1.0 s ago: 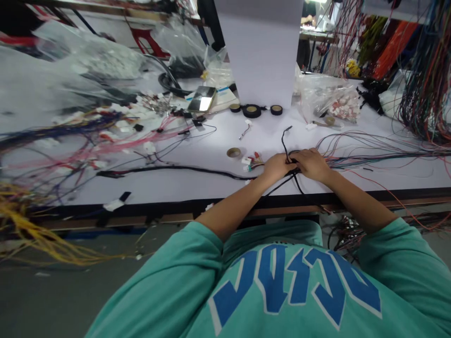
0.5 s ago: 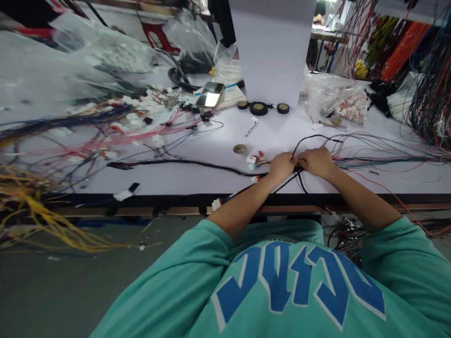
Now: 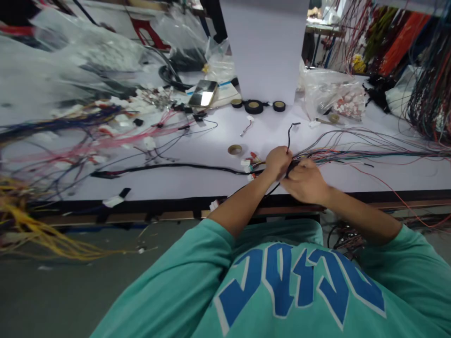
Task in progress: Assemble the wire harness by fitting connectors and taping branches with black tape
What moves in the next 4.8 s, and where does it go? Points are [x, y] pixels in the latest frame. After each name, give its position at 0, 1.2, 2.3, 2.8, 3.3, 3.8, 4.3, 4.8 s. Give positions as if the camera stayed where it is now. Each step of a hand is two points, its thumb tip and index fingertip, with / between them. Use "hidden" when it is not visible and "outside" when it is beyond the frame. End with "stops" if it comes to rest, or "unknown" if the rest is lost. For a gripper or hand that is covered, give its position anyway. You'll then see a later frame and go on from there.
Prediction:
left hand: [289, 153]/[289, 156] [287, 157]/[286, 165] [289, 158]/[285, 163] [287, 151]/[281, 137] [279, 135]/[277, 135] [235, 183]/[238, 181] [231, 214]/[251, 209] [245, 226]/[260, 224]
right hand: [289, 169]/[291, 176] [314, 140]/[313, 127] [315, 140]/[313, 129] [316, 140]/[309, 132] [299, 165]/[287, 158] [299, 166]/[286, 160] [298, 170]/[286, 160] [290, 174]/[285, 173]

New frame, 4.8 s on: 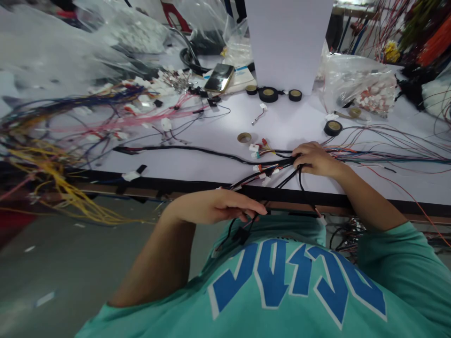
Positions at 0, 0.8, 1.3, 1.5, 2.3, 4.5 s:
multicolored wire harness with black taped branches: [295, 159] [297, 152] [293, 156] [293, 156] [293, 156] [307, 151]
left hand: [245, 218]/[260, 218] [275, 161]/[275, 163] [270, 154]/[275, 157] [271, 152]/[275, 154] [273, 167]/[270, 163] [281, 161]/[287, 158]
right hand: [298, 170]/[293, 169] [298, 151]/[302, 153] [299, 162]/[288, 162] [300, 164]/[289, 167] [308, 168]/[296, 171] [355, 137]/[352, 131]

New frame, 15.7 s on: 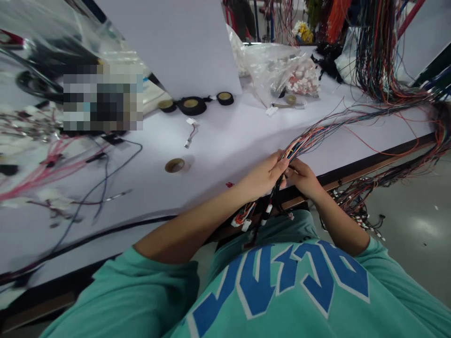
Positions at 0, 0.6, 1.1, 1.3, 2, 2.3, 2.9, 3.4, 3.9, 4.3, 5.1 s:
multicolored wire harness with black taped branches: [284, 167] [288, 168] [291, 171] [291, 171] [295, 181] [295, 181] [293, 178] [297, 178] [300, 181] [297, 171] [288, 172]
black tape roll: [283, 157] [284, 152] [276, 154] [278, 151] [291, 167] [292, 165] [290, 161] [295, 167] [302, 187] [292, 179] [284, 163]
left hand: [291, 159]/[288, 167] [292, 160]/[287, 169] [294, 166]/[296, 172] [296, 167]/[294, 168] [301, 181]/[295, 179] [297, 179]/[295, 178] [294, 175]/[294, 172] [298, 185]/[299, 181] [295, 181]/[301, 179] [295, 181]/[291, 170] [287, 174]/[287, 166]
right hand: [281, 168]/[274, 166] [290, 162]/[284, 166] [283, 163]/[283, 167] [289, 167]/[280, 157] [321, 117]/[322, 143] [328, 113]/[331, 132] [323, 137]/[324, 143] [291, 165]/[293, 147] [309, 185]/[307, 178] [289, 167]/[282, 164] [302, 166]/[296, 158]

